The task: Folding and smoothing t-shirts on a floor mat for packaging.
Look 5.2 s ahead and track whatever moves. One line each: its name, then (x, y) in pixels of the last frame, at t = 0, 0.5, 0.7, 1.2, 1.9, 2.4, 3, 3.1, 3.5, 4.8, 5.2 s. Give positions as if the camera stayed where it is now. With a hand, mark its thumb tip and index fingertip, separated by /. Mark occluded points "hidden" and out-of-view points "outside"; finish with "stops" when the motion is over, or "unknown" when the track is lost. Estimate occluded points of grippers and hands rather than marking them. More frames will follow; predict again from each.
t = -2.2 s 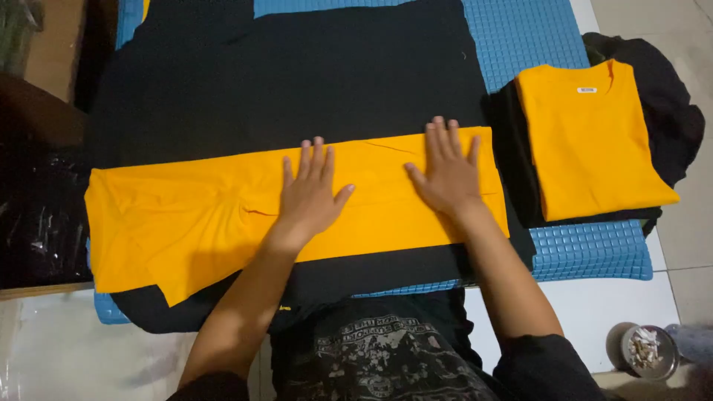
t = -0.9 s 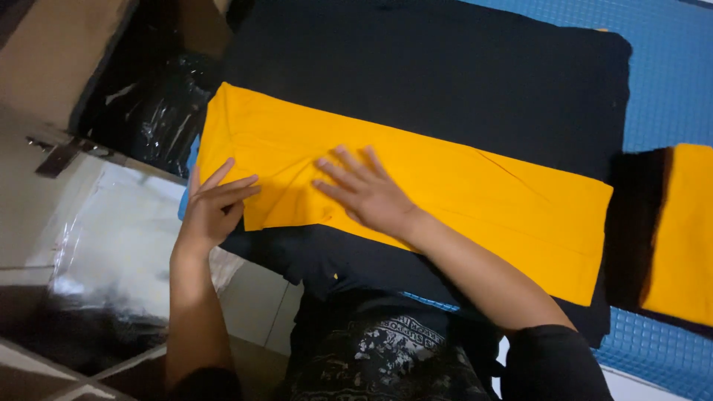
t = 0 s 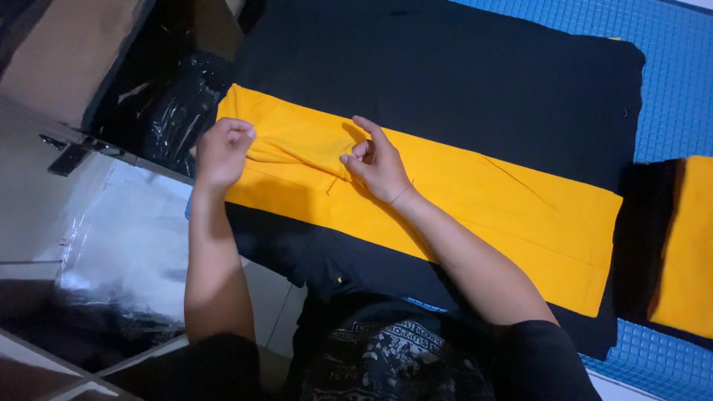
left hand: (251, 132)/(250, 128) (250, 162)/(245, 149) (266, 145)/(252, 127) (355, 169)/(333, 128) (401, 190)/(390, 145) (570, 276)/(598, 243) (491, 255)/(503, 236) (479, 234)/(491, 213) (483, 242)/(498, 207) (483, 248)/(502, 215) (481, 248)/(502, 214)
right hand: (344, 158)/(353, 120) (343, 177)/(349, 132) (345, 167)/(356, 130) (364, 173)/(375, 141) (556, 222)/(597, 203) (593, 248)/(617, 254) (586, 256)/(600, 246) (590, 253)/(610, 243) (605, 246)/(620, 243) (596, 237)/(599, 231) (572, 245)/(606, 246)

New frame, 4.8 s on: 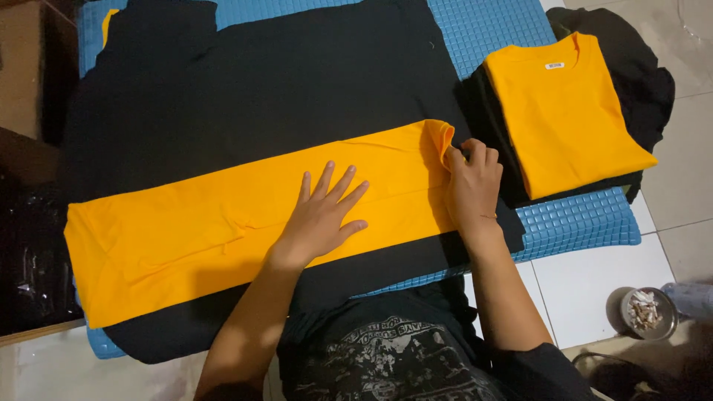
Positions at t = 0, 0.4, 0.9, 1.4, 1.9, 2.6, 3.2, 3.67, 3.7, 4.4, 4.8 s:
yellow t-shirt: (267, 218) (272, 218) (261, 223) (235, 228) (226, 229) (225, 228) (225, 228) (225, 228) (225, 228) (232, 222) (321, 194)
left hand: (368, 222)/(369, 184) (367, 222)/(369, 183) (353, 210)/(362, 194) (314, 189)/(308, 179) (286, 201)/(274, 185) (322, 189)/(299, 158) (313, 220)/(303, 186) (339, 231)/(318, 196) (338, 230)/(316, 196) (333, 249)/(301, 215) (408, 238)/(380, 193)
right hand: (452, 159)/(451, 152) (444, 173)/(469, 159) (413, 168)/(403, 126) (355, 163)/(348, 141) (360, 162)/(361, 141) (330, 187)/(340, 146) (354, 237)/(373, 171) (335, 182)/(347, 146) (338, 181)/(352, 146) (364, 188)/(372, 182) (443, 148)/(447, 132)

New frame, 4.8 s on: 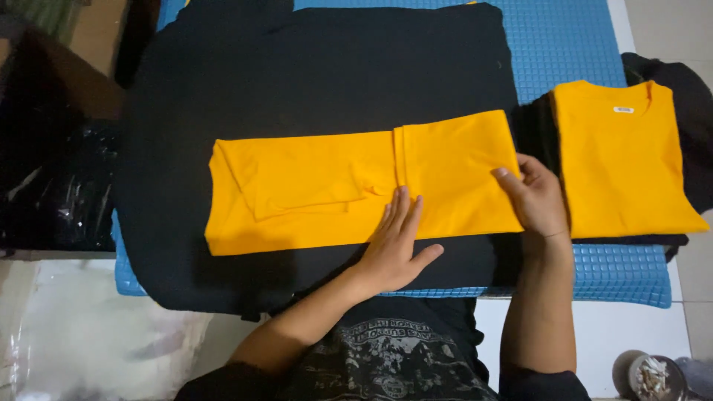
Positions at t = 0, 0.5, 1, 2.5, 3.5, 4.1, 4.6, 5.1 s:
yellow t-shirt: (365, 186) (333, 188) (315, 192) (298, 153) (346, 145) stops
left hand: (441, 248)/(421, 198) (332, 170)/(361, 168) (290, 187)/(294, 172) (290, 145)/(312, 130) (310, 209)/(293, 179) (348, 175)/(336, 144) (338, 123)/(322, 89) (320, 128)/(284, 101)
right hand: (493, 168)/(500, 153) (413, 178)/(406, 141) (358, 169)/(350, 156) (331, 186)/(328, 160) (405, 188)/(411, 165) (355, 170)/(357, 137) (349, 120)/(355, 86) (366, 120)/(396, 89)

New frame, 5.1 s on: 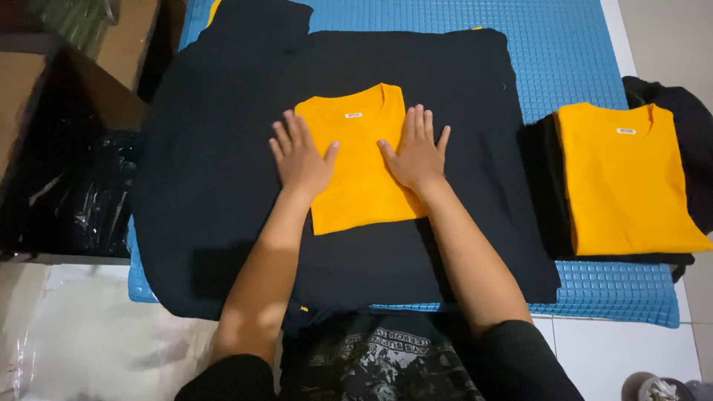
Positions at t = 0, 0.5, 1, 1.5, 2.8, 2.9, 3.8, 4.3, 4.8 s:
yellow t-shirt: (359, 163) (359, 162) (431, 182) (635, 169) (620, 182) stops
black t-shirt: (262, 167) (262, 167) (262, 167) (262, 167) (262, 167) (262, 167) (262, 167) (309, 172) (315, 126)
left hand: (334, 144)/(300, 118) (316, 154)/(306, 150) (400, 187)/(385, 155) (584, 174)/(579, 138) (428, 260)/(422, 260) (427, 255)/(423, 253) (217, 298)/(223, 274) (146, 281)/(138, 280) (156, 114)/(151, 109)
right hand: (378, 137)/(407, 109) (399, 164)/(409, 157) (476, 183)/(489, 175) outside (428, 264)/(426, 243) (442, 251)/(433, 240) (517, 256)/(503, 233) (522, 246)/(509, 224) (516, 124)/(518, 136)

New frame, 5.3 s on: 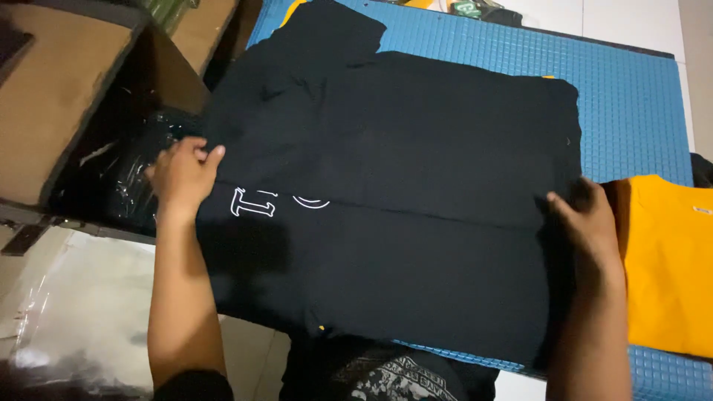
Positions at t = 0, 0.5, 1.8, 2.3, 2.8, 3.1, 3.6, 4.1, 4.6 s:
left hand: (220, 148)/(204, 145) (173, 165)/(182, 164) (175, 179)/(165, 181) (178, 181)/(167, 184) (293, 155)/(269, 126) (421, 199)/(423, 163) (414, 204)/(404, 163) (352, 208)/(339, 171) (250, 165)/(217, 142)
right hand: (549, 194)/(581, 178) (574, 223)/(595, 199) (569, 230)/(598, 209) (568, 232)/(598, 210) (506, 206)/(534, 173) (426, 194)/(436, 162) (469, 202)/(494, 171) (538, 206)/(567, 189) (417, 191)/(422, 159)

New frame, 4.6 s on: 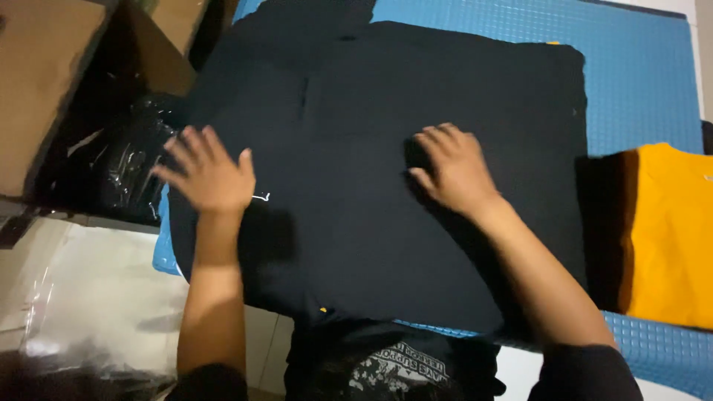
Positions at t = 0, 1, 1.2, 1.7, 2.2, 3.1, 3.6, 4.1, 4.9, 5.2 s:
black t-shirt: (384, 123) (373, 116) (370, 117) (376, 120) (377, 120) (384, 117) (384, 117) (384, 117) (385, 114) (381, 132)
left hand: (240, 150)/(204, 126) (209, 109)/(230, 106) (206, 103)/(213, 97) (231, 94)/(225, 104) (233, 91)/(222, 99) (311, 109)/(310, 88) (310, 138)/(298, 99) (230, 189)/(228, 152) (189, 178)/(202, 149) (184, 203)/(199, 174)
right hand: (414, 171)/(418, 137) (310, 137)/(310, 126) (303, 141)/(305, 130) (310, 130)/(312, 133) (319, 146)/(306, 123) (446, 164)/(462, 128) (492, 203)/(515, 152) (572, 226)/(550, 197) (570, 226)/(572, 199) (581, 262)/(576, 231)

